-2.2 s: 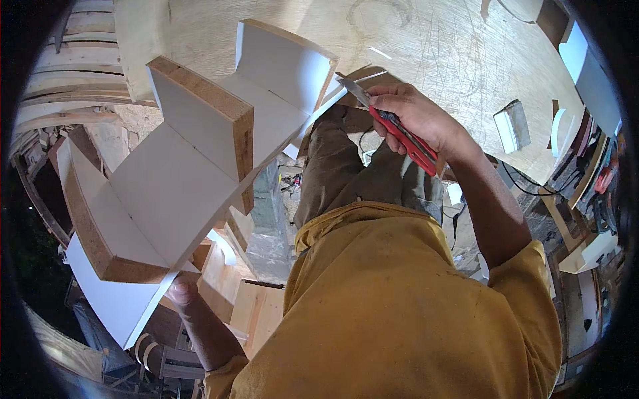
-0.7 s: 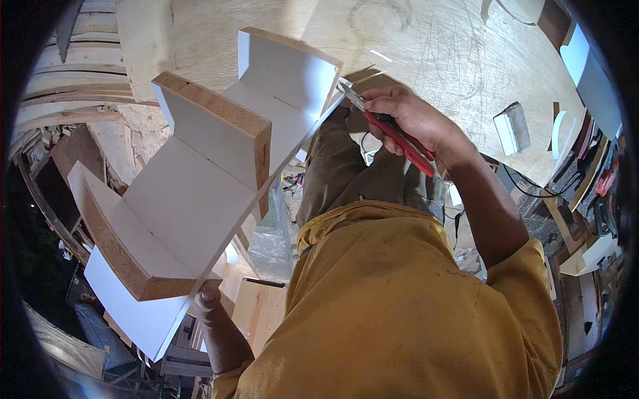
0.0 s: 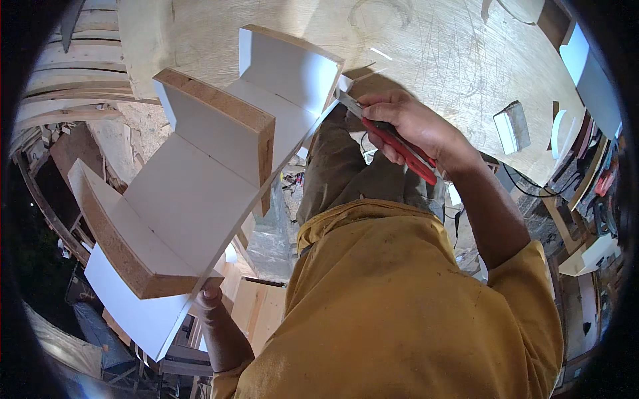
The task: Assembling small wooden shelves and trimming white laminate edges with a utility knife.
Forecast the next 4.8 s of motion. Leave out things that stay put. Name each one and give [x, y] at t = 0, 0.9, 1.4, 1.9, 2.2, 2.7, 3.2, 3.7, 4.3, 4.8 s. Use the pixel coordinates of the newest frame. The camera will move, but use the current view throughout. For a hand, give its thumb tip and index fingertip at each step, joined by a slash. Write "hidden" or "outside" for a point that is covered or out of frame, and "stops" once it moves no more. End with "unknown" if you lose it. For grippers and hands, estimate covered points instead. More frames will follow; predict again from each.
white laminated wooden shelf assembly: [218, 184] [218, 179] [213, 175] [210, 173] [210, 171] [205, 162] [203, 159] [204, 155] [207, 122] [286, 63]
red utility knife: [387, 136] [382, 144] [364, 123] [367, 107] [369, 103] [372, 104] [370, 100] [396, 84] [413, 79] [481, 89]
left hand: [181, 281]/[186, 261] [188, 281]/[190, 263] [190, 274]/[173, 252] [185, 279]/[172, 253] [180, 279]/[168, 248] [176, 271]/[161, 238] [171, 267]/[159, 239] [152, 254]/[146, 228] [132, 182]/[144, 152] [205, 87]/[231, 74]
right hand: [363, 109]/[355, 110] [362, 114]/[347, 117] [370, 135]/[356, 105] [375, 119]/[364, 96] [375, 110]/[363, 86] [380, 114]/[370, 92] [376, 106]/[369, 89] [370, 91]/[369, 78] [390, 91]/[394, 88] [457, 91]/[471, 100]

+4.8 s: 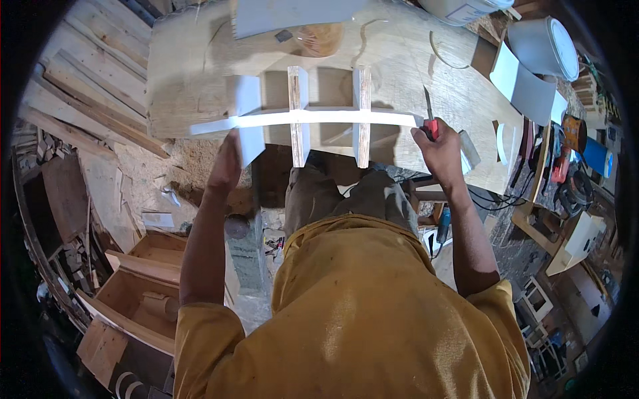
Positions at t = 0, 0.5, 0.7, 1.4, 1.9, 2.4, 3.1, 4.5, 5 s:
red utility knife: [431, 126] [453, 161] [444, 173] [359, 125] [359, 122] [355, 124] [401, 125] [429, 112] [433, 110]
left hand: [230, 131]/[247, 125] [290, 142]/[283, 117] [331, 125]/[332, 110] [319, 138]/[319, 117] [316, 133]/[322, 123] [317, 135]/[325, 121] [316, 139]/[320, 134] [317, 131]/[301, 124] [279, 120]/[280, 116]
right hand: [415, 130]/[426, 135] [445, 159]/[447, 163] [437, 168]/[438, 164] [371, 152]/[361, 117] [371, 141]/[364, 120] [370, 144]/[363, 123] [404, 140]/[402, 127] [417, 125]/[419, 110] [416, 118]/[416, 107]

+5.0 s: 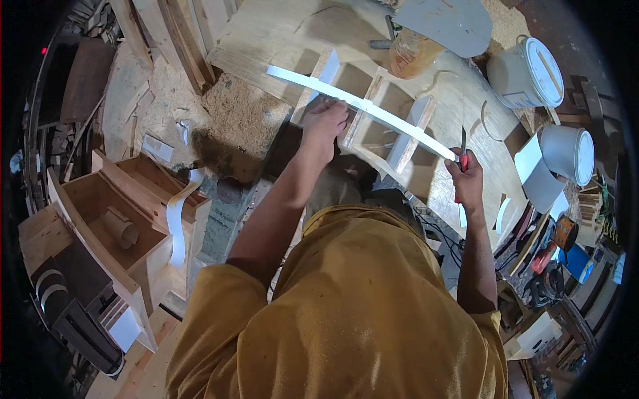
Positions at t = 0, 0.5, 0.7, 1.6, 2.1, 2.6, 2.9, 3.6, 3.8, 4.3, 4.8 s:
red utility knife: [463, 160] [464, 161] [463, 161] [439, 152] [465, 155] [481, 191] [488, 199] [440, 131] [472, 126] [479, 153] [451, 139]
left hand: [344, 104]/[344, 102] [308, 83]/[315, 80] [301, 94]/[298, 71] [400, 134]/[400, 124] [396, 126]/[398, 115] [396, 127]/[400, 116] [401, 141]/[403, 126] [428, 159]/[411, 132] [423, 161]/[409, 134] [417, 157]/[407, 134] [425, 150]/[408, 135]
right hand: [447, 160]/[450, 152] [448, 163]/[450, 155] [447, 162]/[450, 156] [431, 153]/[445, 153] [457, 158]/[467, 156] [479, 190]/[482, 185] [484, 201]/[488, 188] [458, 145]/[438, 118] [484, 152]/[476, 132] [489, 172]/[481, 146] [467, 155]/[450, 128]

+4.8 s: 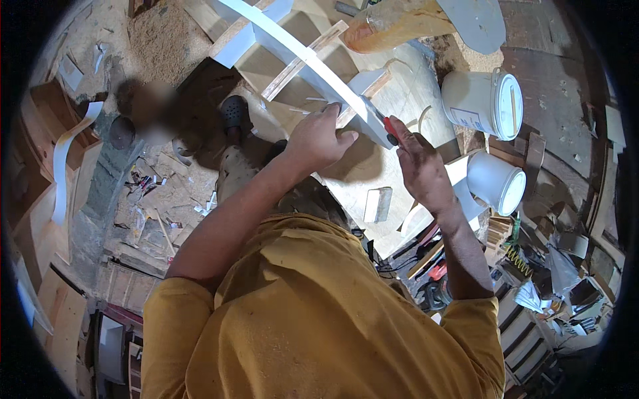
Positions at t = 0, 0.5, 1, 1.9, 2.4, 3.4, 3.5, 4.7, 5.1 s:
white laminated wooden shelf assembly: [306, 57] [299, 60] [292, 60] [335, 106] [328, 104] [323, 89] stops
red utility knife: [389, 128] [384, 130] [377, 124] [401, 252] [430, 252] [420, 285] [399, 303] hidden hidden
left hand: [353, 131]/[337, 110] [352, 111]/[336, 111] [351, 119]/[333, 111] [324, 160]/[328, 139] [310, 167]/[302, 153] outside [355, 3]/outside outside unknown
right hand: [401, 150]/[395, 116] [397, 150]/[389, 117] [394, 147]/[387, 113] [395, 254]/[402, 250] [421, 246]/[424, 249] [421, 278]/[422, 278] [396, 296]/[394, 296] unknown

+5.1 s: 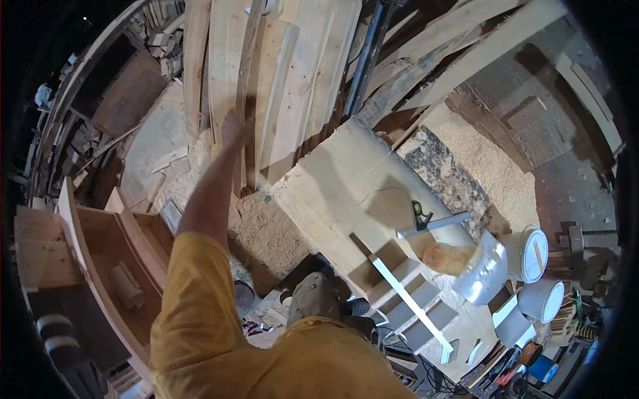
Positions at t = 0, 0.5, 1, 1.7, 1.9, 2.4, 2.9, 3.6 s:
red utility knife: hidden hidden hidden [376, 306] [315, 270] [337, 304] [402, 339] [474, 385]
long thin wooden strip: [244, 95] [248, 68] [191, 106] outside outside [173, 377] [221, 377] [239, 321]
curled white edge band strip: hidden hidden outside [218, 179] [278, 209] [304, 308] [361, 337] [432, 369]
left hand: [249, 118]/[232, 110] [260, 57]/[248, 57] [211, 95]/[218, 99] [262, 348]/[264, 323] [274, 362]/[278, 337] [168, 306]/[176, 283] [166, 295]/[188, 265] [177, 251]/[201, 219]

